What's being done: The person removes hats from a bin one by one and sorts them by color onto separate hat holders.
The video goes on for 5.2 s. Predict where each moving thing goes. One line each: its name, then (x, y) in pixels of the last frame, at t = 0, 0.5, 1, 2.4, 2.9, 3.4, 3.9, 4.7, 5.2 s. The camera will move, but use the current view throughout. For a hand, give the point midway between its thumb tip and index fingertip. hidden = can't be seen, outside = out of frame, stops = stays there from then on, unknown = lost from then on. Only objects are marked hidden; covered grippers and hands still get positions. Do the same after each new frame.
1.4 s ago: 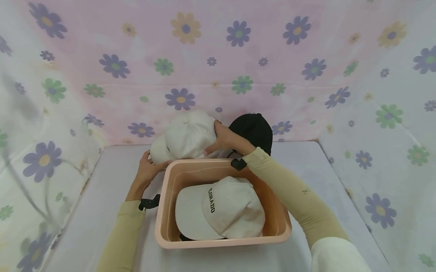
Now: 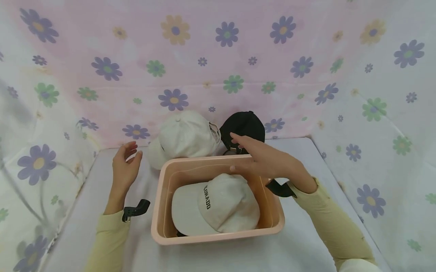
left hand: (134, 146) (154, 139) (205, 161) (242, 193) (239, 198) (236, 197) (230, 190) (230, 178) (222, 171)
right hand: (227, 149) (254, 182) (255, 193) stops

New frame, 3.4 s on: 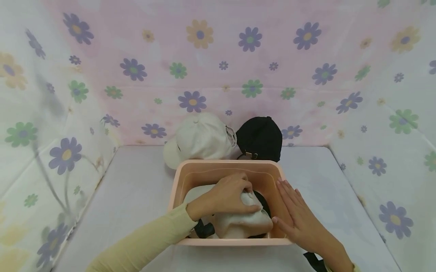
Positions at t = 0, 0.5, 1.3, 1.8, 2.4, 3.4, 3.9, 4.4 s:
white baseball cap with COLORADO lettering: (234, 214) (234, 213) (236, 206) (236, 200) (225, 179) (198, 128) (203, 136) (203, 137)
left hand: (250, 202) (245, 194) (245, 182) (238, 174) (220, 146) (184, 92) (196, 112) (196, 116)

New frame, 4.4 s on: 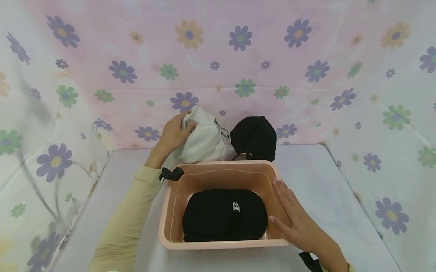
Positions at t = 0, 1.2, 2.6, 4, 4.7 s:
white baseball cap with COLORADO lettering: (197, 138) (192, 137) (191, 136) (190, 130) (191, 138)
left hand: (189, 117) (149, 133) (155, 157) (156, 145) (161, 155)
right hand: (266, 199) (262, 199) (208, 124) (211, 111) (204, 131)

